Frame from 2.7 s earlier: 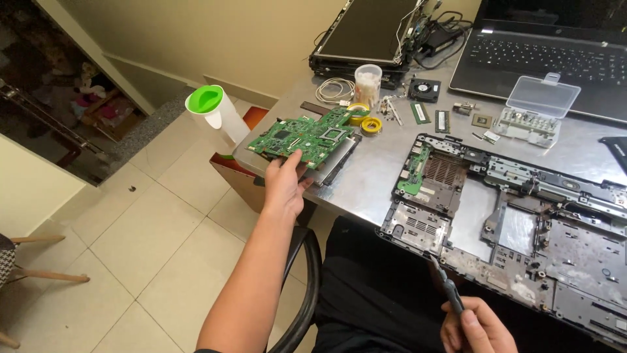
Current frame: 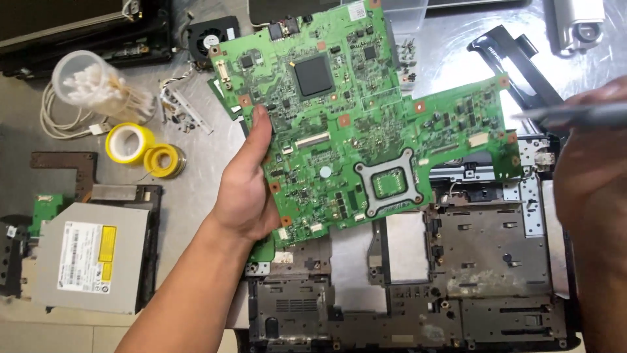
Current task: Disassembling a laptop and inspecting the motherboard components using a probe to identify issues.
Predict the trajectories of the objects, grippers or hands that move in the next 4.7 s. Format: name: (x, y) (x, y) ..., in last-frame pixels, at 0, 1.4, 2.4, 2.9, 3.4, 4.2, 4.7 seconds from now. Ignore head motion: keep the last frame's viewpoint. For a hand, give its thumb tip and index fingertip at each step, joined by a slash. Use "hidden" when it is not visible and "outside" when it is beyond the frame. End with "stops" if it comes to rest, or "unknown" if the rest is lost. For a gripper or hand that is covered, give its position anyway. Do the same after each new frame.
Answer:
green laptop motherboard: (348, 127) (361, 133) (361, 143) (363, 149) stops
gray pen-shaped probe tool: (590, 116) (513, 173) (504, 178) (509, 178) (498, 180) (506, 176) (498, 177)
left hand: (265, 114)/(324, 111) (279, 122)/(309, 118) (278, 132)/(304, 118) (279, 141)/(295, 126) (278, 144)/(290, 128) (282, 143)/(296, 128) (285, 142)/(301, 124)
right hand: outside/(588, 108) (524, 182)/(510, 164) (510, 187)/(490, 171) (513, 190)/(495, 173) (500, 192)/(480, 174) (506, 188)/(483, 168) (502, 185)/(481, 166)

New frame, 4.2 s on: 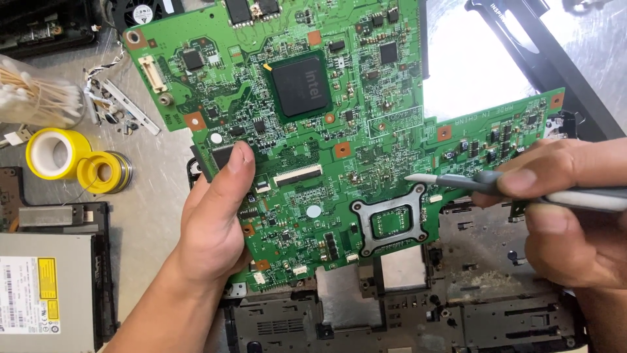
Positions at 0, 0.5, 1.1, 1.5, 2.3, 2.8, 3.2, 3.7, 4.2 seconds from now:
green laptop motherboard: (348, 155) (348, 155) (350, 157) (350, 159) (349, 156) (350, 154) (347, 148) (345, 183) outside
gray pen-shaped probe tool: (529, 190) (520, 193) (530, 183) (521, 190) (524, 188) (531, 191) (532, 208) outside outside
left hand: (242, 154)/(261, 127) (245, 153)/(267, 122) (249, 152)/(293, 146) (248, 161)/(262, 134) (246, 156)/(271, 131) (249, 151)/(294, 138) (247, 143)/(292, 136) (225, 195)/(292, 162) outside
right hand: (530, 207)/(499, 178) (525, 205)/(496, 176) (525, 199)/(502, 158) (523, 197)/(497, 172) (527, 196)/(494, 172) (531, 206)/(504, 184) (533, 222)/(511, 196) outside outside

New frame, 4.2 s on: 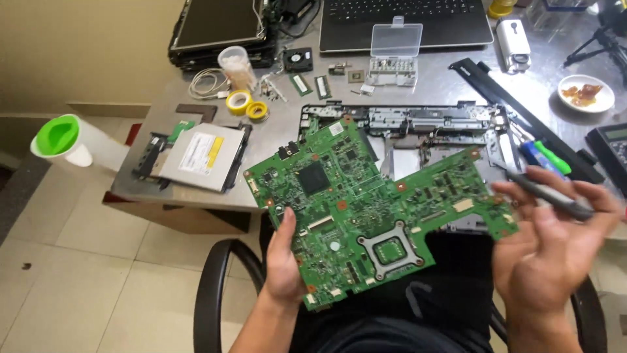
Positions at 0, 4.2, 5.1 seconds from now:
green laptop motherboard: (353, 209) (536, 120) (451, 186)
gray pen-shaped probe tool: (544, 193) outside (549, 140)
right hand: (541, 208)/(579, 190) outside (531, 139)/(558, 136)

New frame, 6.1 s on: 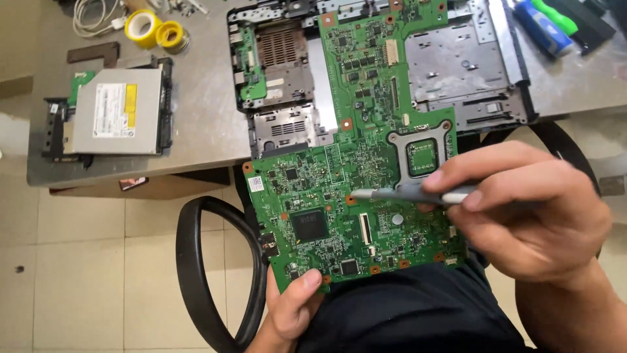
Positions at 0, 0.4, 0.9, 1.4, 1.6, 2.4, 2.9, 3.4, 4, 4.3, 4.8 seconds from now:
green laptop motherboard: (359, 185) (337, 190) (348, 188) (378, 188) (376, 183) (373, 131) (360, 115) (353, 121) (344, 111) stops
gray pen-shaped probe tool: (451, 197) (414, 205) (451, 198) (521, 227) (509, 212) (525, 212) (500, 255) (491, 259) (490, 207) (471, 200) (500, 231)
left hand: (315, 275)/(309, 240) (309, 287)/(300, 253) (311, 280)/(306, 247) (326, 275)/(325, 242) (325, 268)/(323, 234) (328, 247)/(329, 197) (358, 254)/(335, 197) (353, 257)/(333, 202) (358, 252)/(329, 179) (359, 242)/(338, 170) (359, 252)/(340, 188)
right hand: (461, 215)/(476, 203) (424, 226)/(434, 214) (462, 213)/(489, 201) (527, 243)/(565, 240) (513, 224)/(547, 225) (547, 218)/(555, 211) (518, 258)/(505, 244) (529, 288)/(501, 259) (527, 206)/(536, 195) (501, 189)/(499, 179) (512, 248)/(568, 203)

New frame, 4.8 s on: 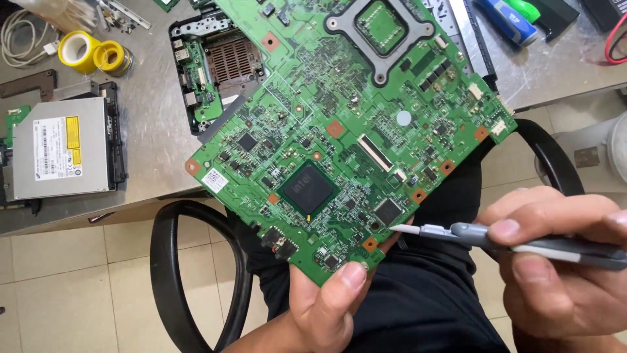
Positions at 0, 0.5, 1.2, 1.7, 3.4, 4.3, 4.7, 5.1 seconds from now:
green laptop motherboard: (338, 115) (344, 121) (336, 125) (328, 186) (338, 184) (308, 168) (341, 194) (318, 170)
gray pen-shaped probe tool: (514, 242) (507, 242) (524, 224) (477, 335) (554, 249) (442, 235) (481, 276) (422, 280)
left hand: (356, 269)/(334, 197) (354, 269)/(348, 209) (367, 276)/(353, 212) (390, 327)/(406, 309) (379, 294)/(401, 253) (353, 271)/(373, 215) (375, 296)/(399, 263) (360, 285)/(354, 233)
right hand: (527, 259)/(597, 214) (518, 253)/(531, 224) (537, 242)/(527, 219) outside/(482, 328) (593, 290)/(583, 241) (437, 247)/(445, 255) (482, 291)/(492, 283) (420, 285)/(489, 305)

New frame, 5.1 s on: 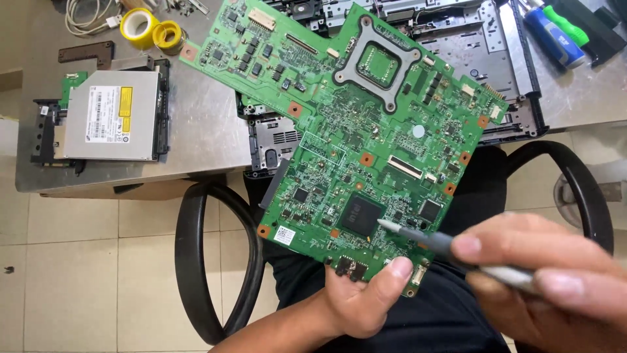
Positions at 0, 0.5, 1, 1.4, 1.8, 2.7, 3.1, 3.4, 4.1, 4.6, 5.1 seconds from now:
green laptop motherboard: (365, 147) (359, 136) (368, 139) (368, 137) (377, 130) (380, 132) (396, 135) (398, 137) (395, 140) (380, 135) (378, 136)
gray pen-shaped probe tool: (475, 260) (458, 269) (475, 252) (464, 255) (472, 245) (482, 236) (470, 233) (466, 231) (476, 222) (463, 266) (450, 272)
left hand: (405, 263)/(400, 212) (401, 257)/(407, 239) (406, 254)/(405, 227) (407, 254)/(421, 239) (413, 255)/(423, 234) (415, 256)/(425, 228) (420, 256)/(430, 229) (419, 258)/(432, 228) (417, 259)/(430, 217) (417, 255)/(423, 240) (415, 258)/(424, 241)
right hand: (469, 265)/(554, 285) (468, 278)/(483, 268) (481, 280)/(505, 259) (482, 268)/(511, 263) (486, 260)/(532, 236) (499, 251)/(540, 220) (487, 247)/(528, 227) (481, 244)/(530, 239) (488, 225)/(520, 213) (463, 276)/(462, 261) (447, 285)/(454, 264)

